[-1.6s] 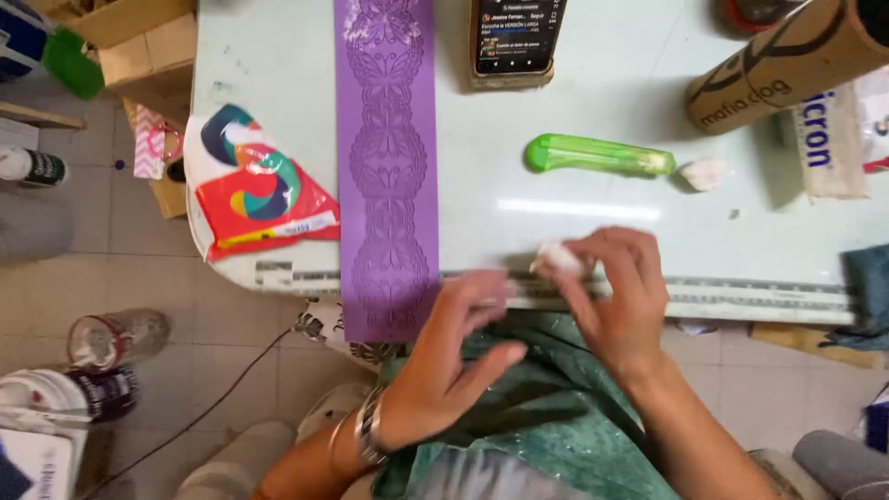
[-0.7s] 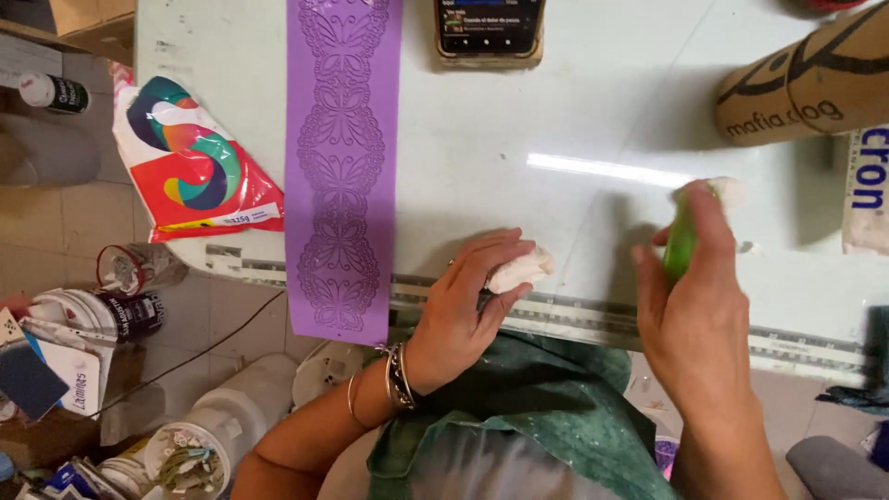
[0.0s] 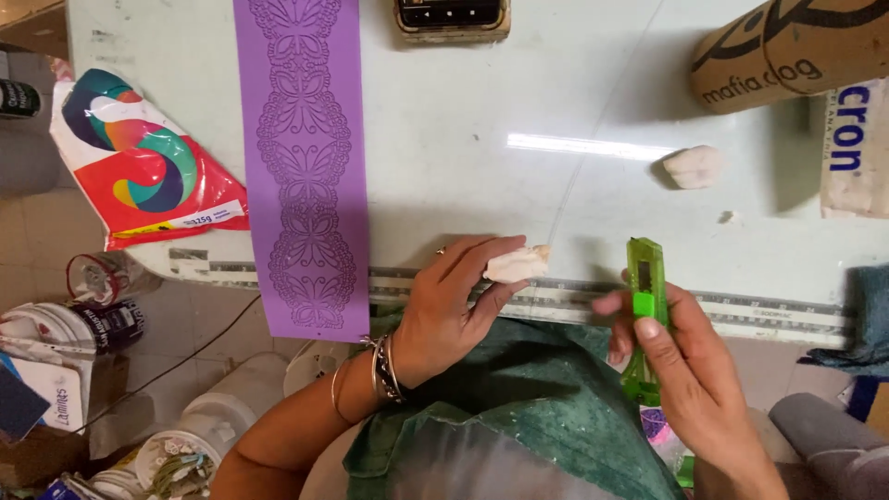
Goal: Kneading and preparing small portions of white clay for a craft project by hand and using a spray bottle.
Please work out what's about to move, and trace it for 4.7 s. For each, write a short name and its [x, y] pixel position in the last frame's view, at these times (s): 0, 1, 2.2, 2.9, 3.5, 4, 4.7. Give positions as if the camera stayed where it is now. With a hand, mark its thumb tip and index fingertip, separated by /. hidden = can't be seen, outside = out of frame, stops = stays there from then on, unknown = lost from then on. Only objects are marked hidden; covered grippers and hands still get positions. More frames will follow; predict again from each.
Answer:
white clay lump: [517, 264] [521, 221] [514, 208] [527, 222] [511, 212] stops
green utility knife: [646, 312] [593, 299] [594, 289] [622, 311] [589, 255] [585, 252] [564, 245]
left hand: [518, 281]/[517, 240] [525, 255]/[518, 230] [509, 230]/[504, 233] [534, 254]/[520, 244] [497, 242]/[514, 242] [490, 236]/[503, 250] [492, 231]/[511, 243]
right hand: [652, 322]/[624, 304] [583, 327]/[604, 303] [642, 315]/[605, 284] [613, 351]/[639, 327] [581, 298]/[613, 278] [572, 290]/[608, 275] [561, 286]/[593, 299]

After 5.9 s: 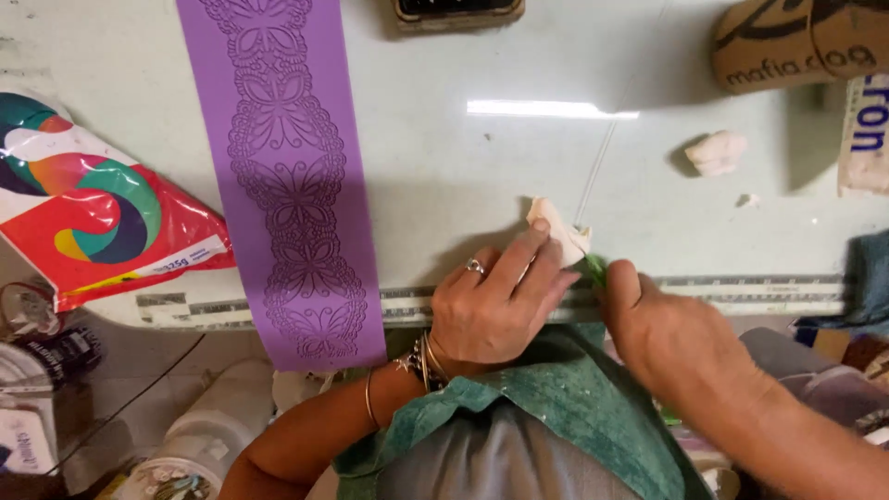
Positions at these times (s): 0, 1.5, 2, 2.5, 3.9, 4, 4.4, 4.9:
white clay lump: [558, 231] [608, 341] [626, 356] [622, 343] [616, 343] [613, 345] [651, 341] [681, 339]
green utility knife: [600, 274] [743, 250] [743, 250] [743, 250] [678, 211] [710, 211] [741, 210] [741, 210]
left hand: [580, 269]/[554, 247] [625, 373]/[615, 355] [620, 379]/[627, 370] [614, 376]/[588, 371] [618, 360]/[614, 374] [618, 361]/[622, 365] [655, 353]/[634, 359] [650, 352]/[608, 360]
right hand: [609, 308]/[624, 302] [622, 372]/[621, 329] [685, 362]/[638, 336] [609, 366]/[623, 335] [706, 229]/[706, 216] [735, 235]/[744, 217] [680, 336]/[656, 273] [740, 360]/[687, 356]

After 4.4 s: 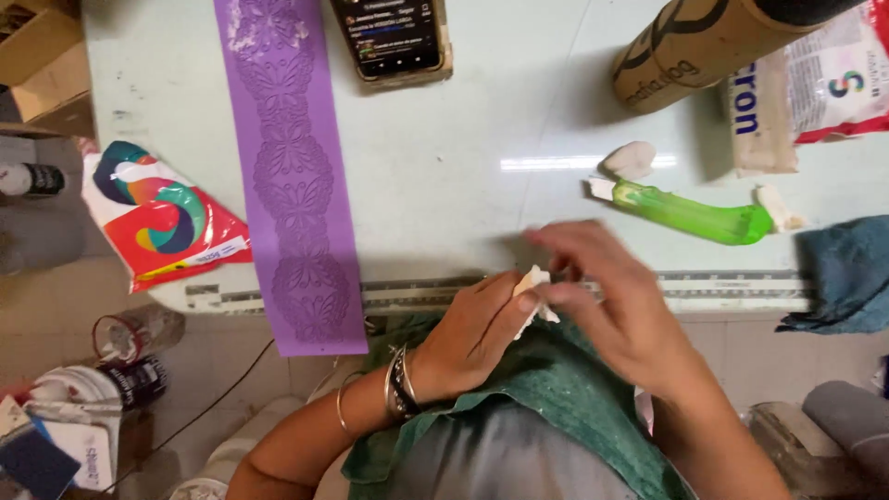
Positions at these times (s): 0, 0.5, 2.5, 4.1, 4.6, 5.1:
white clay lump: [535, 294] [550, 287] [367, 268] [410, 278] [447, 293] [463, 261]
clear spray bottle with blue nozzle: hidden outside outside [682, 331] [622, 173] [570, 38]
left hand: [525, 297]/[533, 317] [527, 299]/[514, 320] [337, 296]/[370, 275] [396, 331]/[417, 264] [416, 292]/[433, 303] [442, 280]/[466, 257]
right hand: [546, 283]/[529, 238] [569, 287]/[547, 296] outside [579, 303]/[559, 221] unknown

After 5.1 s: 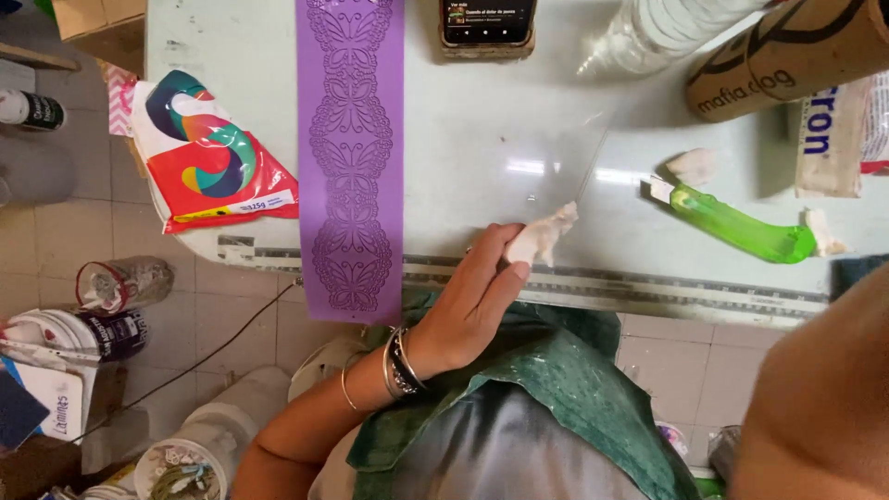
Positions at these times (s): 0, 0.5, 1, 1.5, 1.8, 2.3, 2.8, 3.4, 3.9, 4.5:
white clay lump: [540, 237] [558, 252] [507, 259] [542, 261] [551, 264] [562, 267] [559, 265] [554, 267] [550, 267] [539, 255]
clear spray bottle with blue nozzle: [667, 31] [642, 47] stops
left hand: [519, 253]/[540, 235] [535, 264]/[548, 241] [513, 264]/[533, 257] [545, 287]/[535, 216] [546, 288]/[535, 237] [537, 265]/[552, 250] [535, 257]/[544, 249] [530, 253]/[543, 233] [532, 262]/[545, 252] [521, 254]/[533, 248]
right hand: [744, 219]/[751, 151] [581, 249]/[568, 239] [697, 213]/[691, 215] [551, 268]/[547, 221] [565, 270]/[552, 244] [573, 268]/[564, 250] [577, 260]/[558, 249] [569, 292]/[573, 248] [561, 262]/[554, 251] [559, 233]/[535, 244]

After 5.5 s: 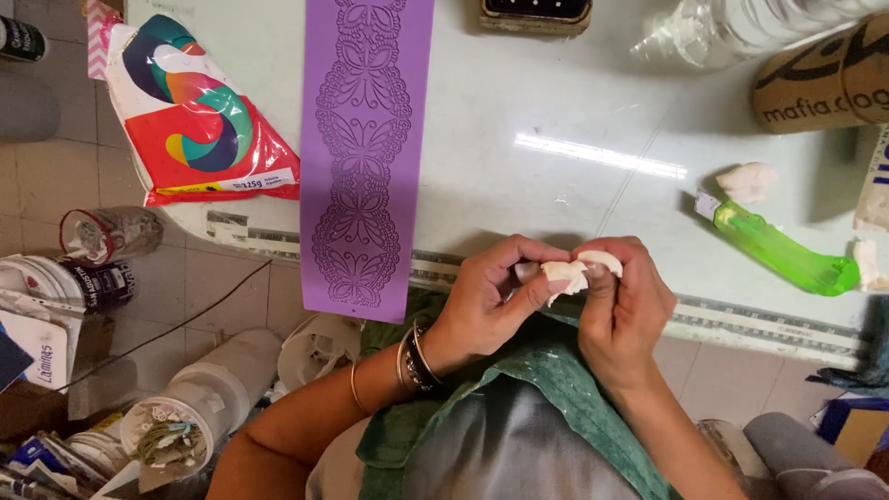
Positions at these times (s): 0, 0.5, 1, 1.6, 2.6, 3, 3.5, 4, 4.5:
white clay lump: [576, 271] [553, 271] [590, 276] [580, 281] [595, 267] [579, 295] [566, 290] [571, 266] [528, 245]
purple silicone lace mat: [363, 150] [363, 150] [363, 150] [363, 150] [341, 78] [317, 6] [335, 28] [352, 18] [333, 38]
red clay packet with colorful S logo: [192, 118] [192, 118] [192, 118] [192, 118] [192, 118] [192, 118] [194, 39] [178, 8] [178, 8]
left hand: [559, 273]/[565, 250] [546, 262]/[554, 241] [581, 311]/[569, 229] [548, 281]/[555, 270] [405, 252]/[381, 181] [376, 168]/[328, 91] [227, 115]/[190, 2] [433, 259]/[444, 183] [502, 275]/[511, 194]
right hand: [597, 257]/[582, 258] [734, 280]/[707, 260] [590, 275]/[585, 241] [592, 276]/[569, 265] [603, 243]/[599, 194] [576, 335]/[576, 241] [555, 297]/[536, 264] [579, 229]/[566, 276] [559, 269]/[556, 191]

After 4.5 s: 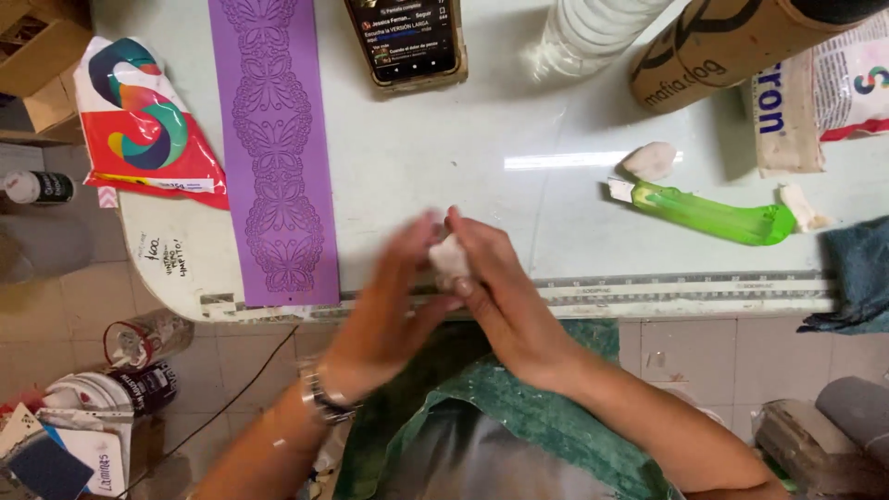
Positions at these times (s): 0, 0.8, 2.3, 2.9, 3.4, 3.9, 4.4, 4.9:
white clay lump: [450, 258] [504, 281] [477, 262] [445, 248] [455, 252] [471, 257] [474, 260] [480, 263]
clear spray bottle with blue nozzle: [597, 31] [597, 31] [597, 31] [650, 233] [694, 400] [644, 367] [642, 363] [633, 349]
small white clay lump: [649, 161] [645, 159] [634, 128] stops
left hand: [448, 290]/[423, 219] [510, 283]/[509, 270] [470, 262]/[486, 244] [439, 235]/[458, 223] [436, 258]/[465, 227] [442, 260]/[479, 232] [444, 264]/[481, 235] [451, 267]/[486, 239]
right hand: [471, 272]/[456, 208] [649, 165]/[664, 141] outside unknown

